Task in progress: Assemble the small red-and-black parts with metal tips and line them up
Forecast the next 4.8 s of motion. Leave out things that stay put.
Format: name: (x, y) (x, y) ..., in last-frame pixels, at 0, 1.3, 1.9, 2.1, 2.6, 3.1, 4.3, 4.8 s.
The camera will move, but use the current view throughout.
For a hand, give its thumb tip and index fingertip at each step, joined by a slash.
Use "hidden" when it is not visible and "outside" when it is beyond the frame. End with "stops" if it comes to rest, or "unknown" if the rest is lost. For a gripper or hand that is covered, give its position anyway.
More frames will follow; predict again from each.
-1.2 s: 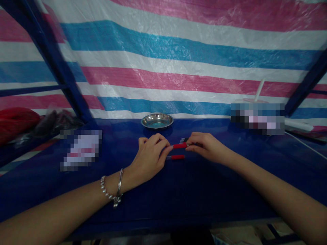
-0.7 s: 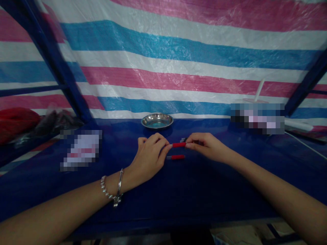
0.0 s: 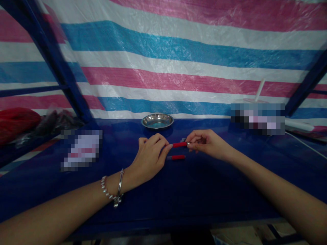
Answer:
red pen grip section: (177, 157) (177, 157) (177, 157) (177, 157) (177, 157) (177, 157) (180, 166) (179, 165)
red pen grip section: (179, 145) (179, 143) (178, 143) (179, 143) (175, 144) (175, 152) (177, 157) (177, 157)
left hand: (171, 146)/(170, 149) (170, 143)/(168, 157) (170, 141)/(168, 155) (170, 142)/(170, 155) (170, 145)/(170, 148) (169, 151)/(168, 152) (181, 167)/(176, 155) (180, 159)/(174, 158)
right hand: (187, 147)/(187, 144) (190, 143)/(188, 144) (188, 146)/(188, 145) (188, 144)/(188, 144) (195, 139)/(190, 139) (202, 146)/(198, 148) (194, 137)/(197, 142) (198, 138)/(190, 135)

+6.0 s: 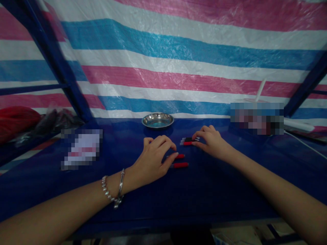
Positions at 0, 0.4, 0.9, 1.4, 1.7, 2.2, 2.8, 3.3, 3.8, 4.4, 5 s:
red pen grip section: (188, 144) (188, 145) (189, 147) (181, 147) (180, 148) (180, 147) (179, 145) (180, 144) (180, 145) (179, 145) (176, 146)
left hand: (176, 154)/(177, 152) (176, 154)/(176, 153) (176, 154)/(175, 152) (174, 152)/(173, 150) (175, 151)/(174, 150) (173, 148)/(173, 151) (172, 145)/(172, 149) (174, 148)/(173, 151) (174, 148)/(174, 151) (172, 144)/(169, 160) (171, 146)/(169, 151)
right hand: (193, 142)/(193, 140) (194, 144)/(193, 141) (198, 146)/(195, 145) (191, 146)/(187, 146) (190, 148)/(186, 147) (188, 149)/(189, 149) (187, 148)/(188, 146) (187, 146)/(188, 142) (187, 146)/(188, 143) (189, 144)/(188, 143) (194, 141)/(189, 141)

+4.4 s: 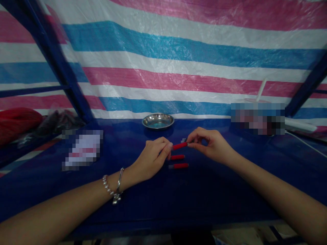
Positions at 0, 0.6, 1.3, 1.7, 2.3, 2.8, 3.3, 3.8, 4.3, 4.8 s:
red pen grip section: (179, 146) (176, 146) (176, 152) (175, 155) stops
black pen grip section: (188, 141) (188, 141) (188, 141) (188, 141) (188, 141) (188, 142) (188, 141) (188, 142) (188, 142) (180, 142)
left hand: (172, 145)/(169, 161) (171, 147)/(169, 152) (170, 152)/(167, 153) (171, 152)/(170, 152) (173, 150)/(170, 155) (171, 150)/(172, 151) (171, 150)/(172, 151) (171, 150)/(172, 150) (171, 149)/(172, 150) (174, 149)/(172, 144)
right hand: (189, 145)/(188, 144) (194, 142)/(189, 142) (199, 148)/(196, 150) (194, 139)/(193, 131) (198, 133)/(199, 137) (196, 139)/(195, 140) (196, 142)/(196, 141) (196, 143)/(196, 141) (198, 142)/(196, 142) (191, 141)/(189, 141)

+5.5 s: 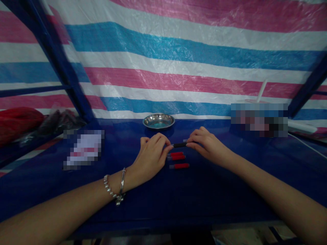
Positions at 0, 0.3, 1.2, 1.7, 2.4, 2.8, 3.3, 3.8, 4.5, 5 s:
right hand: (187, 145)/(186, 146) (189, 145)/(189, 148) (188, 147)/(189, 144) (189, 145)/(189, 141) (190, 139)/(190, 138) (195, 142)/(192, 140) (197, 147)/(190, 149) (199, 148)/(194, 151) (195, 148)/(191, 148) (195, 144)/(191, 143)

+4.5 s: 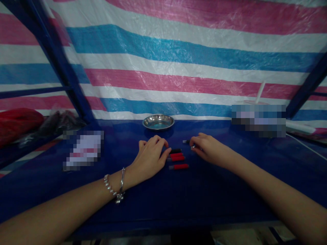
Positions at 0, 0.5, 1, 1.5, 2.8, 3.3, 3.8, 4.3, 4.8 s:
black pen grip section: (188, 142) (188, 142) (188, 142) (189, 142) (184, 141) (179, 147) (179, 144) stops
right hand: (195, 149)/(191, 148) (195, 145)/(190, 144) (197, 149)/(196, 147) (198, 145)/(197, 147) (196, 143)/(184, 136) (190, 148)/(178, 143) (188, 143)/(190, 149) (188, 146)/(190, 145) (187, 145)/(188, 143)

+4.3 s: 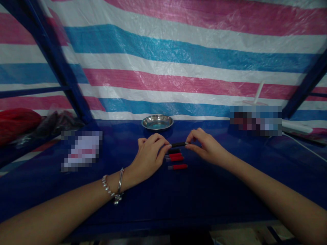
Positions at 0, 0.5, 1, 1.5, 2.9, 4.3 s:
black pen grip section: (177, 145) (177, 143) (177, 144) (177, 144) (170, 145) (176, 148)
right hand: (187, 146)/(188, 145) (186, 145)/(186, 144) (186, 146)/(186, 143) (187, 146)/(187, 145) (195, 150)/(194, 150) (195, 152)/(194, 149)

